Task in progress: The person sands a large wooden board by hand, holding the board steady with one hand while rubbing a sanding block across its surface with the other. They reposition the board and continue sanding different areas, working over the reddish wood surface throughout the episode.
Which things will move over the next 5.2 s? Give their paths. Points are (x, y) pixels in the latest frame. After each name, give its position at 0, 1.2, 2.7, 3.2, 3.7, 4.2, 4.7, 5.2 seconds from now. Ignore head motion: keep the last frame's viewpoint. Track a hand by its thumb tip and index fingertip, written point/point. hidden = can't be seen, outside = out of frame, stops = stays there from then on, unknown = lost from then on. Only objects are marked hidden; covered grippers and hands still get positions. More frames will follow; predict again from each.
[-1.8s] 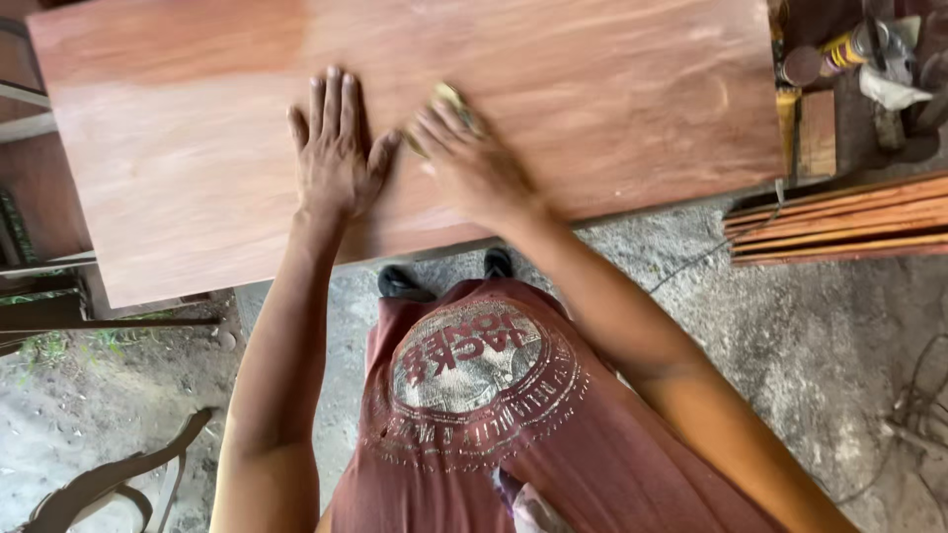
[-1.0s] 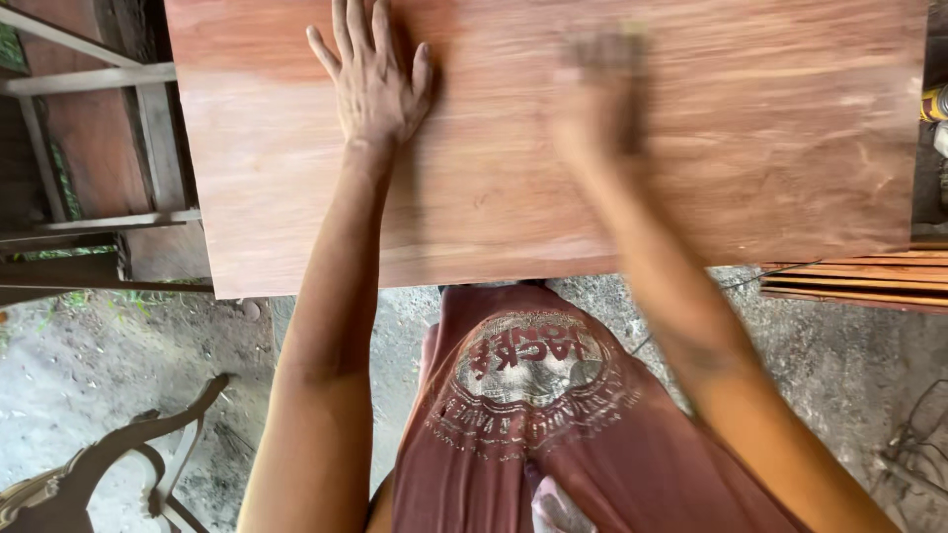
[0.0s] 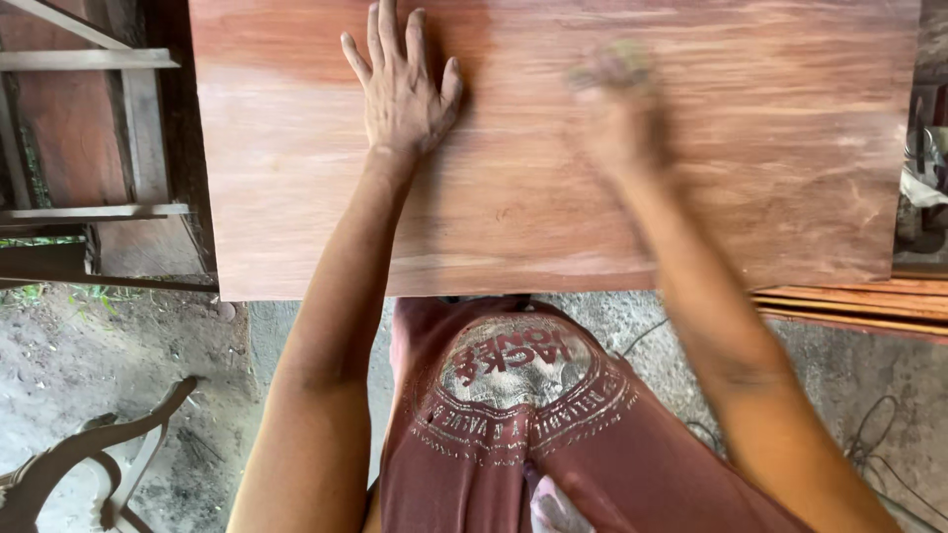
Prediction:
large reddish wooden board: (548, 130) (550, 136) (571, 130) (567, 133) (556, 133) (545, 136) (551, 133) (542, 137)
folded yellow and grey sandpaper: (610, 68) outside outside (727, 4) (698, 3) outside outside outside
left hand: (451, 64)/(413, 15) (441, 54)/(396, 0) (448, 41)/outside (450, 38)/outside (450, 43)/outside (455, 54)/(394, 1) (452, 44)/outside (444, 51)/(394, 6)
right hand: (583, 105)/(578, 80) (710, 4)/(709, 0) outside outside (666, 7)/outside outside outside (587, 30)/(572, 5)

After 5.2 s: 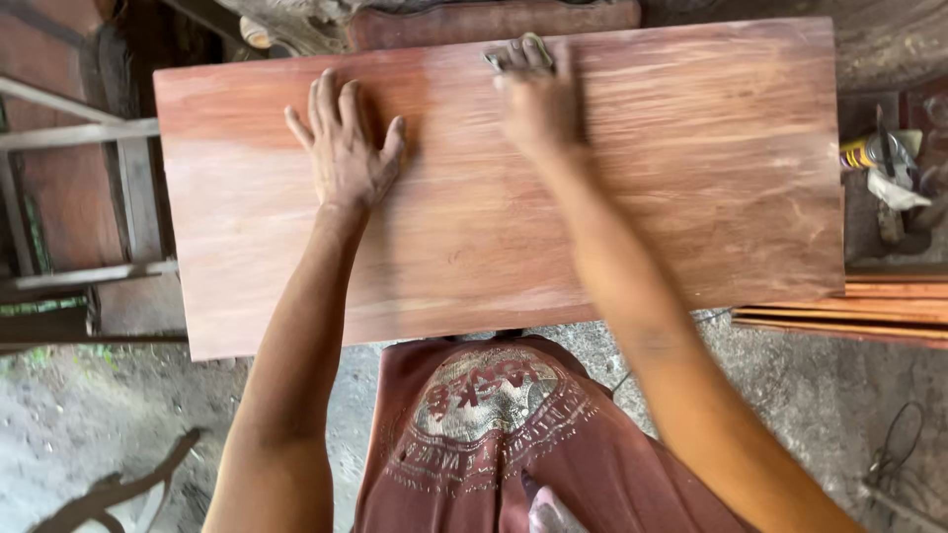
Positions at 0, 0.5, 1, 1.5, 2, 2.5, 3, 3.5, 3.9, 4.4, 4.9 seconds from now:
large reddish wooden board: (501, 185) (492, 189) (481, 185) (506, 192) (525, 180) (525, 180) (525, 180) (507, 212) (486, 200) (423, 192) (416, 180)
folded yellow and grey sandpaper: (518, 56) (622, 64) (451, 204) (744, 240) (760, 221) (777, 186) (713, 178) (732, 107) (746, 56) (532, 71) (627, 63)
left hand: (400, 119)/(353, 84) (394, 126)/(346, 90) (381, 119)/(336, 84) (617, 149)/(596, 72) (754, 136)/(747, 77) (650, 163)/(622, 131) (700, 181)/(699, 201) (736, 90)/(734, 79) (735, 97)/(757, 65) (543, 101)/(570, 69) (648, 78)/(672, 49)
right hand: (532, 89)/(516, 68) (696, 46)/(686, 53) (442, 229)/(434, 203) (724, 261)/(736, 235) (750, 250)/(749, 220) (777, 190)/(780, 180) (753, 168)/(769, 158) (764, 131)/(785, 152) (757, 138)/(762, 157) (701, 134)/(720, 152) (680, 134)/(696, 157)

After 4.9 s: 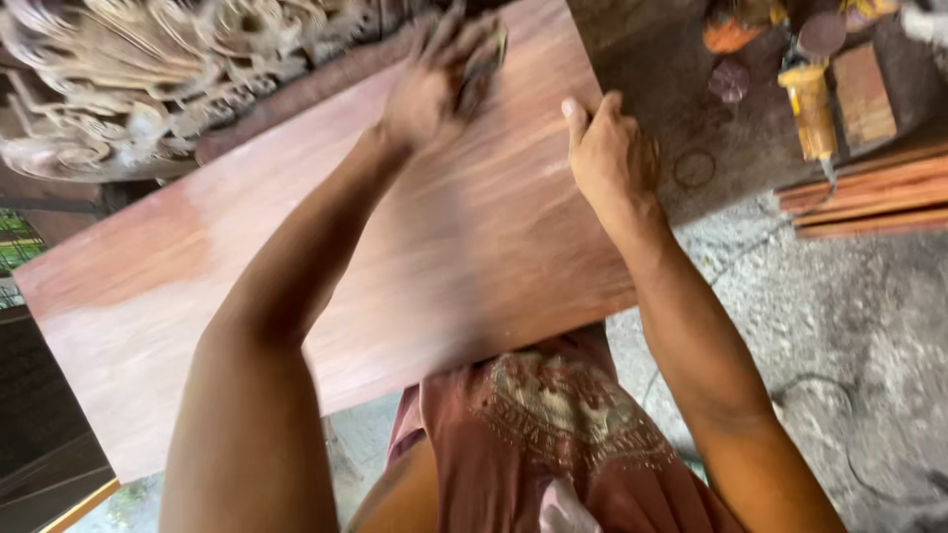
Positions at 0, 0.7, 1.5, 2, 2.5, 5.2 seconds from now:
folded yellow and grey sandpaper: (474, 56) (521, 11) (467, 39) (465, 47) (464, 54) (553, 164)
left hand: (502, 62)/(518, 18) (545, 18)/(530, 17) (499, 28)/(493, 39) (520, 65)/(524, 43) (500, 45)/(500, 20) (592, 156)/(566, 114)
right hand: (568, 103)/(605, 116) (573, 102)/(609, 116) (578, 102)/(611, 117) (577, 96)/(609, 114) (588, 97)/(611, 110) unknown

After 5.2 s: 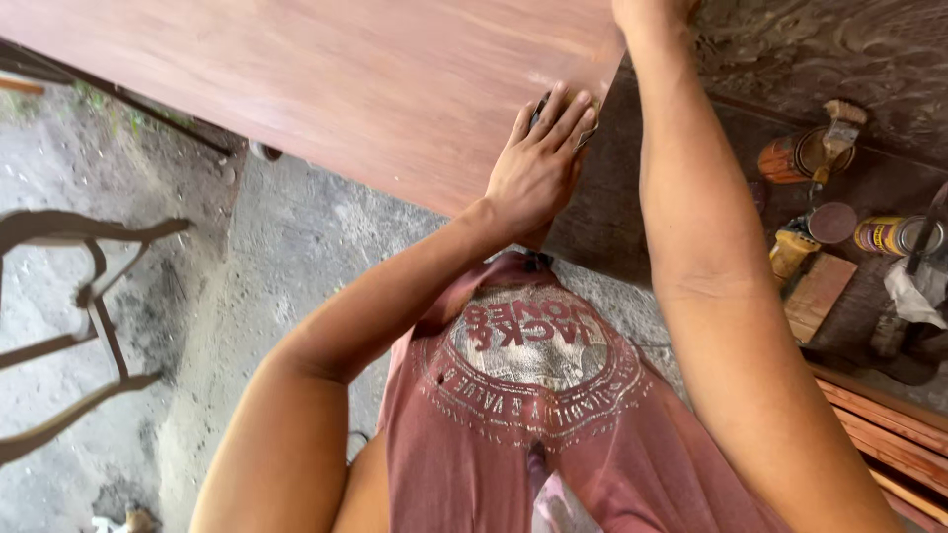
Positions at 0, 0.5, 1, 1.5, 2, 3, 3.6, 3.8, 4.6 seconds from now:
large reddish wooden board: hidden hidden (398, 57) (384, 53) (378, 55) (369, 46) (373, 53) (373, 53) (385, 62)
folded yellow and grey sandpaper: (563, 118) (411, 177) (520, 175) (455, 62) outside outside outside outside outside
left hand: (593, 138)/(604, 89) (423, 212)/(445, 184) (501, 214)/(511, 189) (450, 116)/(467, 79) unknown

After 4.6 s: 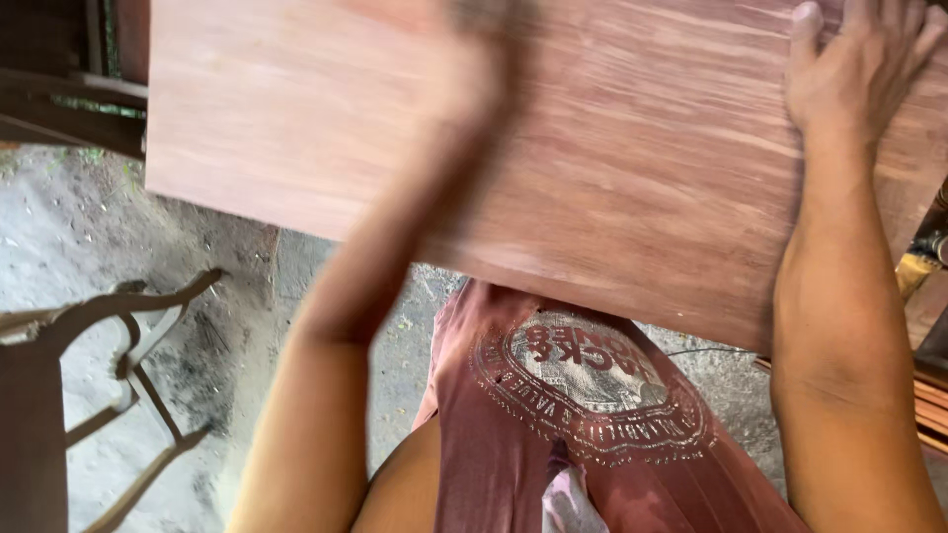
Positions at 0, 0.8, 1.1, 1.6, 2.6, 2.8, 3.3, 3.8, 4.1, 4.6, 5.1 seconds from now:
large reddish wooden board: (533, 126) (548, 113) (525, 125) (525, 125) (633, 115) (632, 114) (622, 107) (610, 125) (617, 115) (610, 116) (564, 123)
folded yellow and grey sandpaper: (486, 15) (314, 179) (487, 204) (539, 203) (707, 73) (612, 22) (763, 64) (433, 11) (425, 3) outside (365, 27)
left hand: (490, 51)/outside (305, 203)/(311, 187) (460, 201)/(463, 196) (204, 46)/(190, 15) (357, 104)/(317, 60) (379, 115)/(322, 59) (375, 107)/(329, 57) (384, 104)/(317, 51) (395, 105)/(323, 49) (385, 101)/(326, 43) (340, 78)/(285, 25)
right hand: (819, 35)/(846, 6) (758, 57)/(804, 9) (551, 223)/(544, 160) (557, 227)/(561, 188) (666, 90)/(667, 61) (600, 55)/(608, 11) (676, 85)/(687, 32) (419, 58)/(407, 24) (406, 47)/(390, 9) (353, 23)/outside (364, 71)/(346, 35)

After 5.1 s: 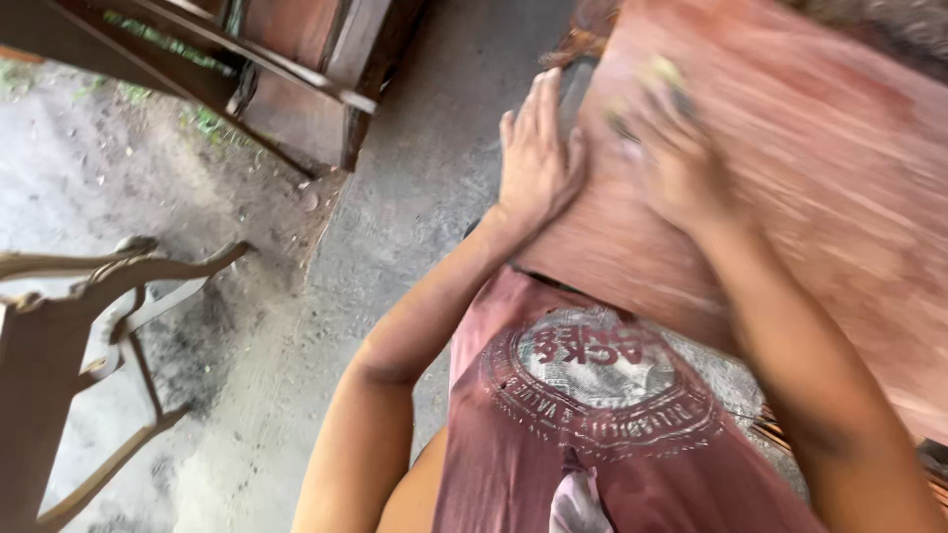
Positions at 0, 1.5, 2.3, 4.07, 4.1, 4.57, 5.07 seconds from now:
large reddish wooden board: (822, 237) (814, 235) (826, 226) (766, 228) stops
folded yellow and grey sandpaper: (652, 104) (627, 39) (708, 85) outside outside outside outside
left hand: (578, 131)/(548, 71) (612, 118)/(586, 69) (609, 128)/(576, 81) unknown
right hand: (630, 139)/(625, 103) (622, 104)/(620, 70) (676, 121)/(680, 79) outside outside outside outside

